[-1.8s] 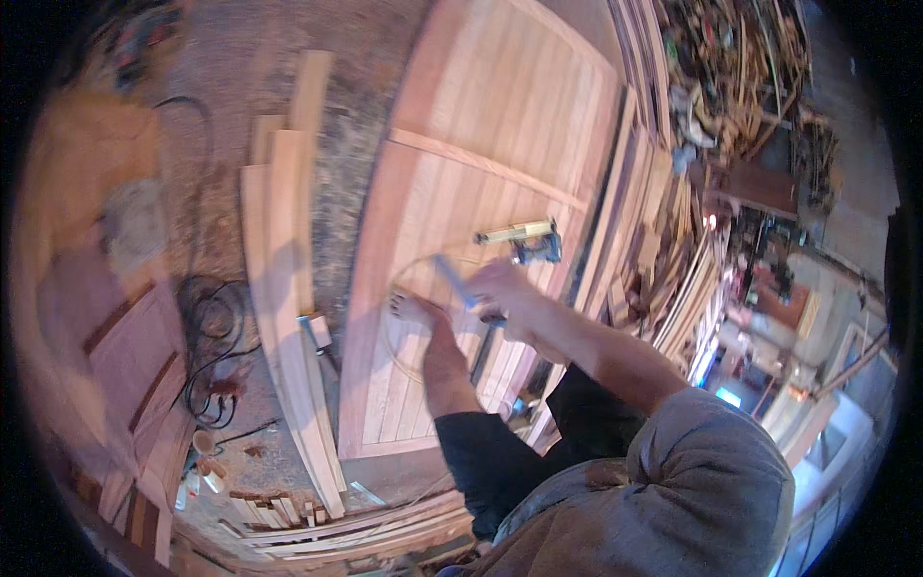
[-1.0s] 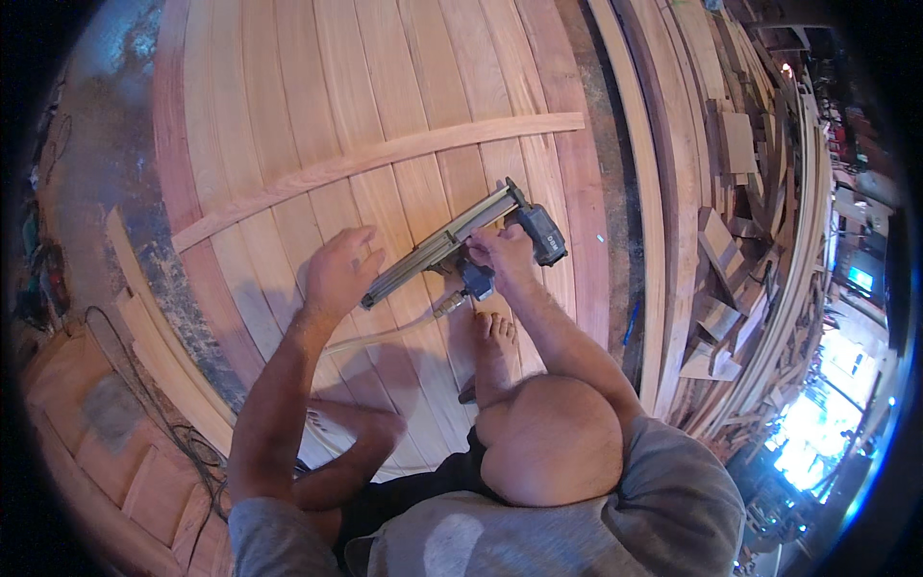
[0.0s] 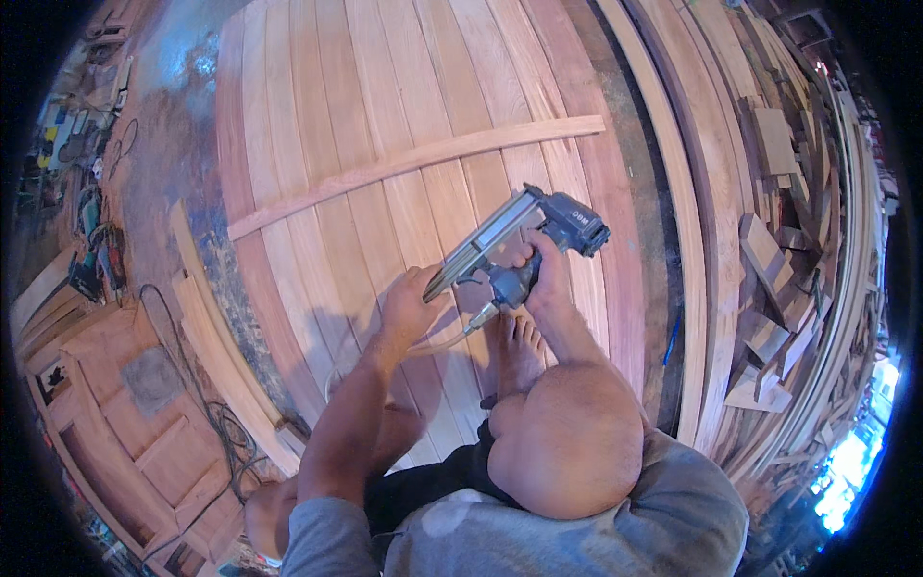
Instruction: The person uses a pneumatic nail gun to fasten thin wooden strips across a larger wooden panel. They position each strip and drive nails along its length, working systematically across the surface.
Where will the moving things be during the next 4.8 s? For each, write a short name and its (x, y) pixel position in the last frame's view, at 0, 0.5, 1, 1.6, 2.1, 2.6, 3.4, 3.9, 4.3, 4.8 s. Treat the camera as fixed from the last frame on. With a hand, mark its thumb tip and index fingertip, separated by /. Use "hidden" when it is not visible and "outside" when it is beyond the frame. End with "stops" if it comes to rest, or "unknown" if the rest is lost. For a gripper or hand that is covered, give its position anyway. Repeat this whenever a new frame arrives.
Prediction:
dark blue pneumatic nail gun: (521, 241) (535, 243) (536, 261) (605, 188) (602, 181) (602, 179) (570, 180) (534, 187) (533, 191) (498, 194)
left hand: (443, 298)/(439, 268) (452, 337)/(458, 290) (506, 352)/(510, 300) (579, 208)/(565, 196) (574, 199)/(561, 187) (574, 199)/(561, 190) (547, 207)/(534, 200) (511, 217)/(496, 198) (508, 221)/(496, 210) (478, 225)/(470, 221)
right hand: (529, 232)/(531, 237) (543, 238)/(546, 245) (530, 265)/(536, 273) (608, 180)/(607, 176) (602, 163)/(598, 163) (600, 164)/(595, 164) (569, 166)/(565, 166) (531, 175)/(523, 173) (527, 180)/(523, 179) (490, 186)/(485, 183)

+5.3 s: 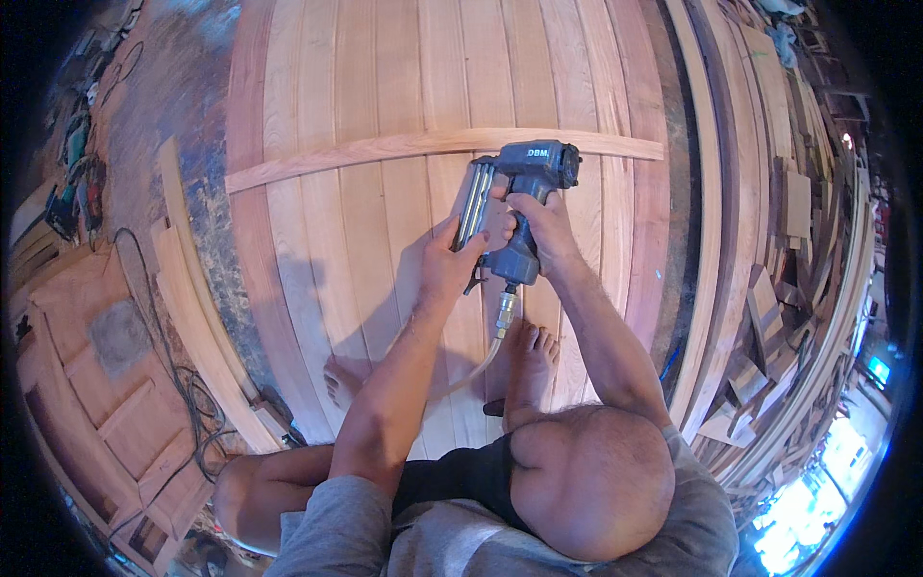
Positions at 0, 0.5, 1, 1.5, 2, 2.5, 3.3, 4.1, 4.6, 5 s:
dark blue pneumatic nail gun: (513, 203) (508, 199) (467, 203) (463, 203) (419, 213) (415, 211) (372, 217) (330, 218) (293, 262) (239, 336)
left hand: (488, 234)/(477, 218) (479, 231)/(468, 218) (446, 235)/(436, 224) (441, 231)/(433, 228) (399, 242)/(396, 224) (399, 242)/(393, 225) (366, 251)/(360, 232) (335, 250)/(324, 231) (293, 286)/(294, 268) (260, 356)/(245, 346)
right hand: (513, 197)/(502, 190) (498, 188)/(499, 181) (459, 196)/(460, 186) (455, 189)/(458, 182) (416, 201)/(415, 191) (411, 205)/(411, 200) (361, 213)/(364, 209) (317, 214)/(318, 211) (291, 272)/(307, 277) (467, 146)/(457, 123)

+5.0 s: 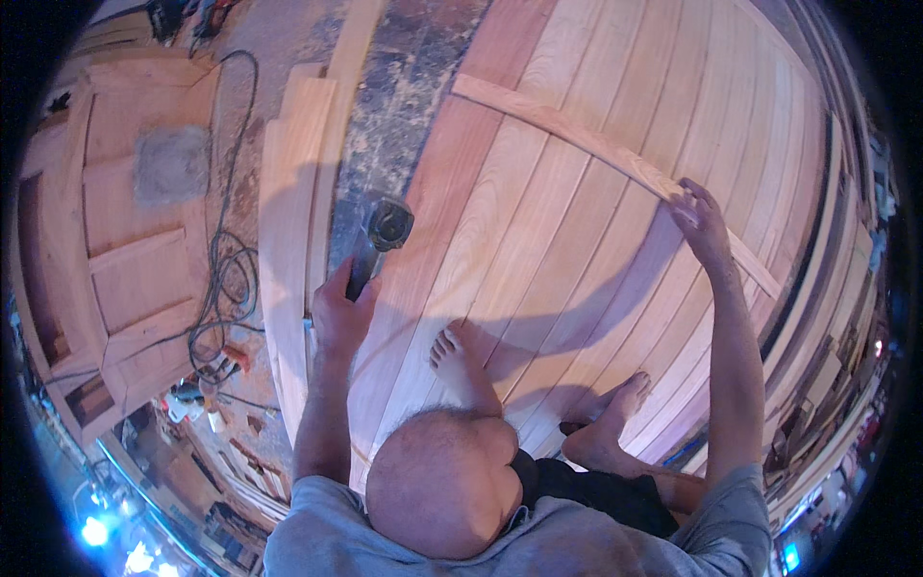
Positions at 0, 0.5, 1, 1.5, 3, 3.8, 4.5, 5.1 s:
dark blue pneumatic nail gun: (372, 248) (379, 286) (379, 286) (379, 286) (379, 286) (344, 287) (403, 283) (407, 286)
thin wooden strip: (637, 169) (608, 220) (585, 265) (578, 266) (585, 276) (580, 275) (578, 281) (577, 282)
left hand: (378, 280)/(360, 258) (363, 230)/(345, 210) (416, 204)/(406, 196) (393, 193)/(385, 199) (416, 205)/(408, 204) (353, 294)/(335, 276) (409, 271)/(409, 274) (405, 274)/(403, 269)
right hand: (678, 207)/(681, 184) (653, 264)/(657, 255) (633, 306)/(633, 288) (615, 302)/(614, 288) (629, 314)/(628, 305) (599, 288)/(624, 288) (601, 290)/(627, 292) (601, 291)/(626, 295)

